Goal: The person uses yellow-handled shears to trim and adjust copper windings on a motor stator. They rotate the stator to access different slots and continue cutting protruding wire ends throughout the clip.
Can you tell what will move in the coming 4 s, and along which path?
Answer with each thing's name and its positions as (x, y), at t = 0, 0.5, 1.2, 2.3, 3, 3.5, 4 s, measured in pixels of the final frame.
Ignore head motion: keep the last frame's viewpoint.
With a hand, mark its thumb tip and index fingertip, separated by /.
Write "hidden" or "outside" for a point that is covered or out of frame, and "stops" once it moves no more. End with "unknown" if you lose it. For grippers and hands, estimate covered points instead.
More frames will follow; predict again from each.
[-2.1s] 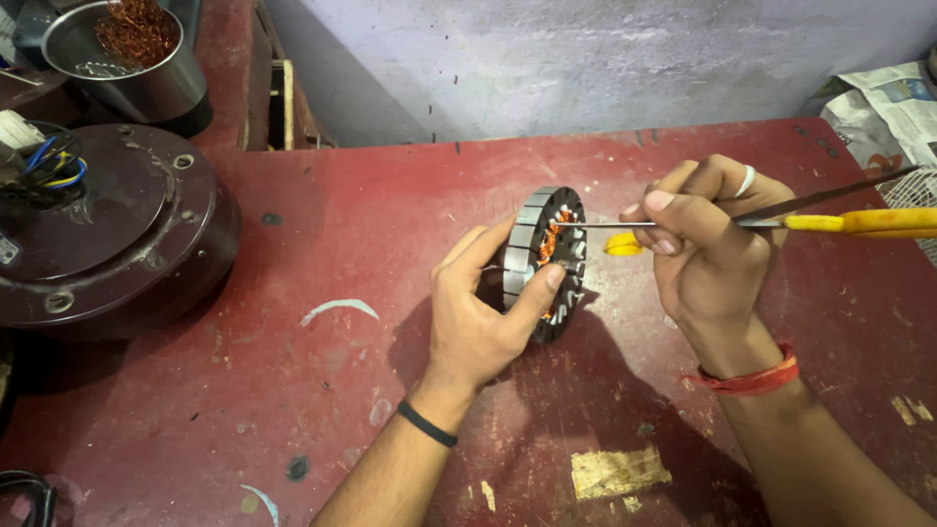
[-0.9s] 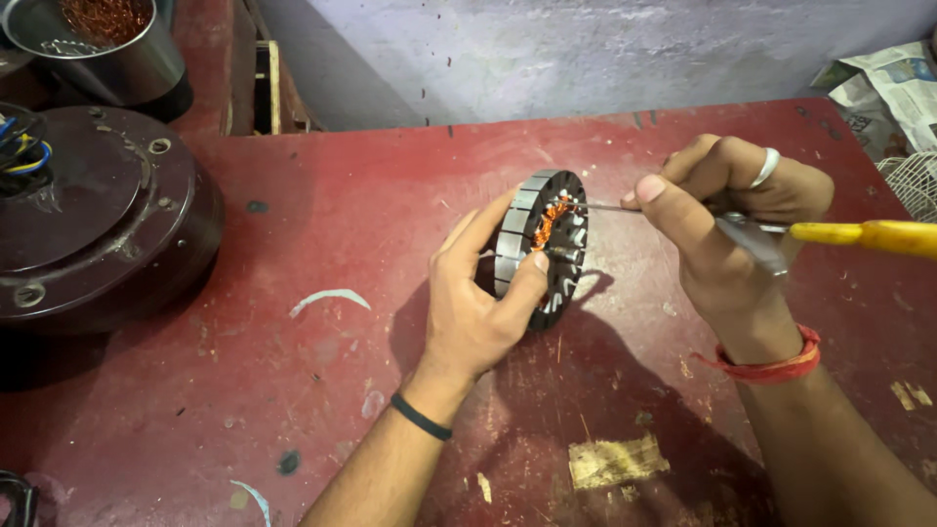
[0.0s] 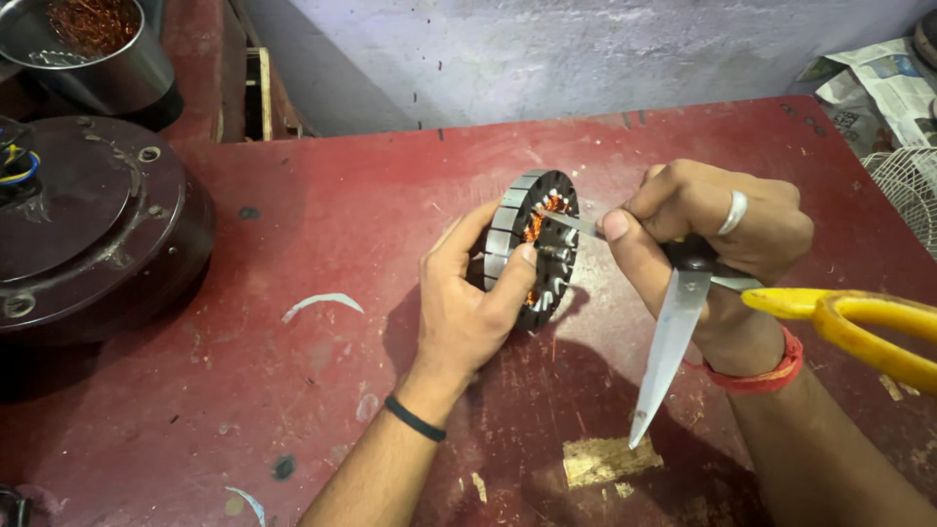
yellow-handled shears: (691, 272) (671, 255) (740, 221) (669, 293) (651, 318) (757, 93) (627, 96)
left hand: (527, 250)/(513, 201) (523, 248)/(517, 201) (500, 234)/(517, 204) (529, 239)/(523, 202) (526, 230)/(518, 197) (525, 229)/(514, 194) (524, 239)/(517, 195)
right hand: (610, 208)/(670, 253) (593, 208)/(641, 240) (650, 171)/(668, 214) (591, 230)/(637, 260) (600, 268)/(606, 257) (657, 137)/(673, 133) (555, 148)/(581, 145)

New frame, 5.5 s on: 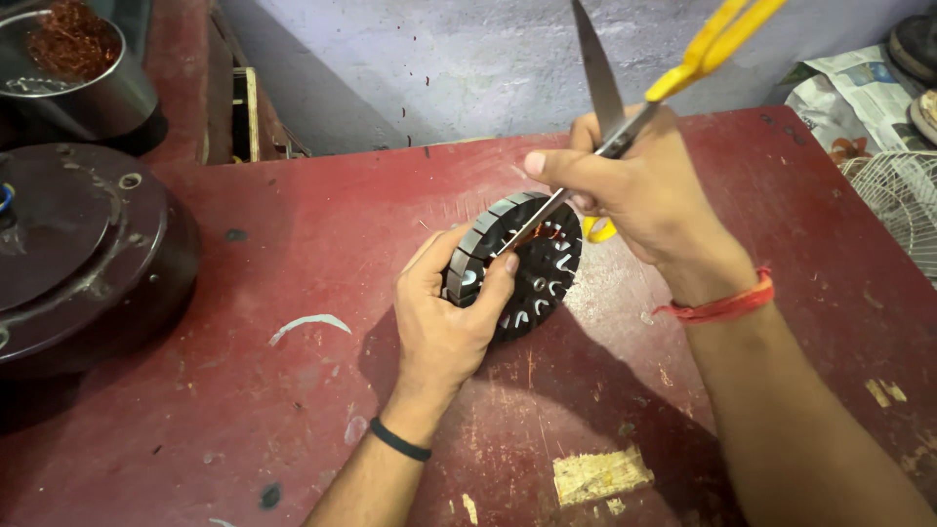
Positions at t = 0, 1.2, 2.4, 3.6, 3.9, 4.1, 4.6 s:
round motor stator with copper windings: (518, 266) (508, 264) (521, 253) stops
yellow-handled shears: (615, 143) (620, 259) (688, 215) (630, 211) (631, 206) (622, 188) (733, 184)
left hand: (510, 257)/(494, 228) (506, 261)/(484, 245) (520, 276)/(500, 219) (523, 271)/(496, 220) (520, 267)/(495, 222) (519, 265)/(497, 215) (506, 265)/(500, 227)
right hand: (539, 165)/(582, 189) (549, 207)/(605, 245) (609, 181)/(655, 224) (561, 180)/(607, 220) (561, 177)/(610, 216) (554, 178)/(601, 212) (642, 142)/(688, 193)

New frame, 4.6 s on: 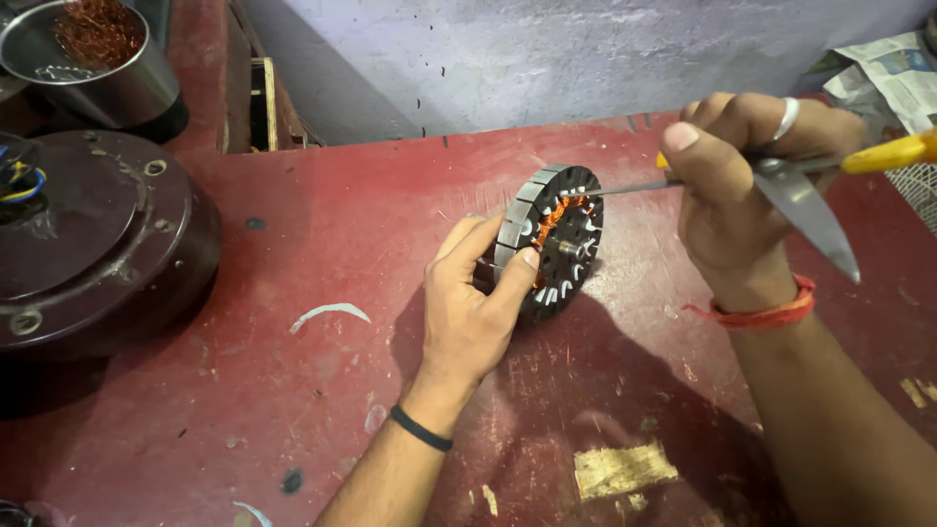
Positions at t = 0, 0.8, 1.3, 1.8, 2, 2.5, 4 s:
round motor stator with copper windings: (550, 242) (545, 244) (529, 251) (528, 250) (526, 251) (527, 249) (592, 275)
yellow-handled shears: (770, 170) (746, 157) (657, 271) (617, 280) (609, 278) (612, 261) (725, 71)
left hand: (529, 254)/(522, 217) (502, 260)/(511, 211) (508, 235)/(507, 220) (514, 237)/(505, 225) (516, 235)/(509, 220) (523, 233)/(487, 186) (555, 281)/(551, 246)
right hand: (674, 127)/(720, 180) (657, 136)/(705, 182) (587, 203)/(637, 244) (555, 212)/(606, 253) (555, 229)/(612, 251) (552, 208)/(602, 237) (650, 88)/(671, 99)

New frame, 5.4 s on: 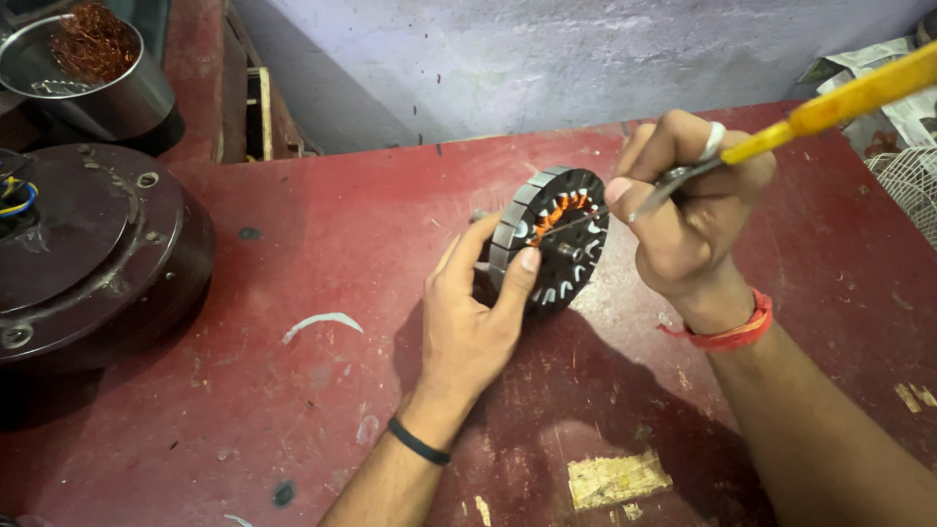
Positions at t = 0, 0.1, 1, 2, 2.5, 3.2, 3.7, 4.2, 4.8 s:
round motor stator with copper windings: (550, 240) (548, 243) (536, 246) (531, 252) (530, 248) (532, 257) stops
yellow-handled shears: (676, 177) (669, 177) (687, 166) (688, 217) (701, 188) (672, 123) (692, 174) (727, 174) (659, 265)
left hand: (532, 250)/(516, 217) (530, 248)/(514, 222) (522, 249)/(496, 212) (516, 242)/(487, 192) (510, 237)/(491, 197) (505, 239)/(494, 200) (508, 239)/(491, 201) stops
right hand: (623, 180)/(657, 208) (614, 186)/(651, 213) (633, 123)/(691, 184) (623, 180)/(685, 220) (636, 163)/(684, 197) (682, 79)/(654, 119) (662, 159)/(656, 160) (647, 191)/(647, 178) (598, 268)/(587, 255)

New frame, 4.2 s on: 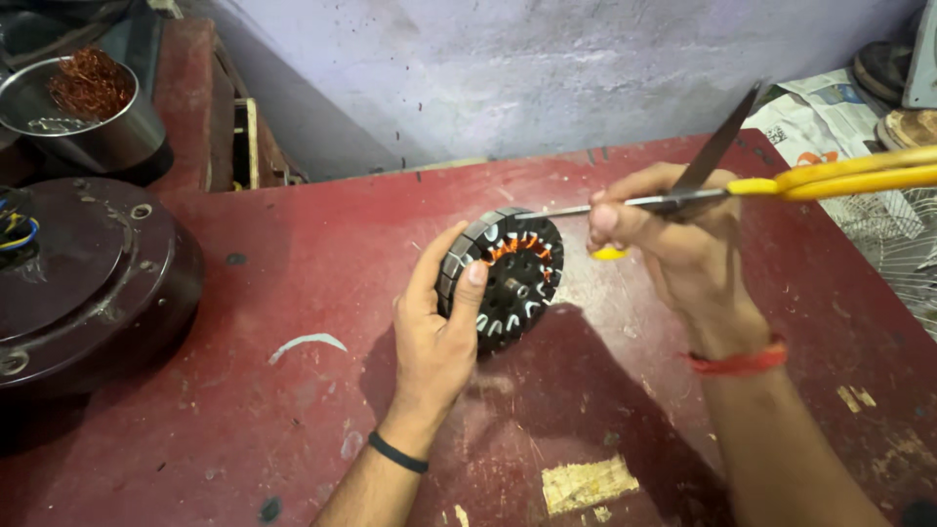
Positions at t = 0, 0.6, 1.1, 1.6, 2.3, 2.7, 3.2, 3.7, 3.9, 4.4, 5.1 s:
yellow-handled shears: (678, 201) (618, 285) (593, 295) (599, 286) (630, 271) (594, 302) (611, 290) (578, 307) (570, 311) (579, 288) (586, 268)
left hand: (480, 263)/(468, 228) (479, 263)/(469, 231) (481, 264)/(468, 225) (481, 260)/(468, 223) (484, 259)/(467, 219) (484, 261)/(463, 228) (477, 262)/(462, 243) (477, 262)/(464, 243) (476, 262)/(463, 241) (478, 260)/(465, 238) (489, 271)/(450, 222)
right hand: (609, 216)/(608, 204) (564, 288)/(554, 276) (542, 284)/(548, 276) (550, 273)/(549, 271) (547, 256)/(558, 257) (523, 289)/(522, 281) (538, 288)/(525, 267) (517, 287)/(513, 273) (510, 296)/(507, 277) (521, 275)/(509, 257) (529, 267)/(520, 249)

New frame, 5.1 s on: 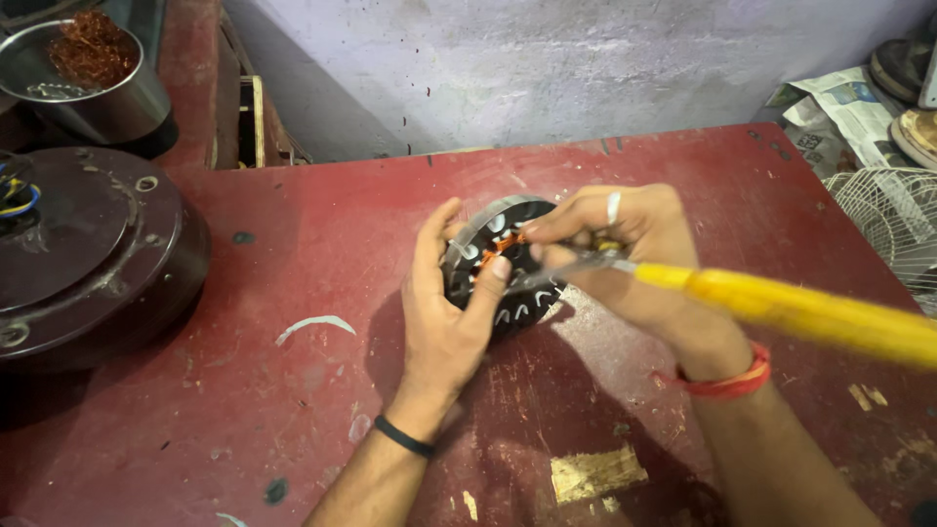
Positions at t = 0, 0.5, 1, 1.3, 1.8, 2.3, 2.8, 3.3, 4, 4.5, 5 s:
round motor stator with copper windings: (505, 263) (520, 259) (521, 258) (525, 259) (524, 258) (521, 259) stops
yellow-handled shears: (600, 259) (666, 246) (663, 246) (647, 259) (618, 274) (601, 286) (624, 267) (660, 254) (634, 299) (606, 309) (643, 277)
left hand: (501, 260)/(461, 209) (521, 273)/(498, 214) (522, 269)/(505, 220) (527, 269)/(513, 218) (524, 267)/(514, 228) (527, 269)/(513, 231) (520, 266)/(504, 228) (520, 266)/(506, 221) (503, 254)/(496, 232) stops
right hand: (542, 257)/(533, 238) (584, 246)/(577, 230) (581, 241)/(577, 229) (568, 249)/(567, 233) (553, 252)/(551, 238) (543, 252)/(543, 243) (562, 250)/(554, 241) (581, 239)/(575, 226) (555, 269)/(552, 260) (546, 290)/(549, 272) (562, 267)/(564, 262)

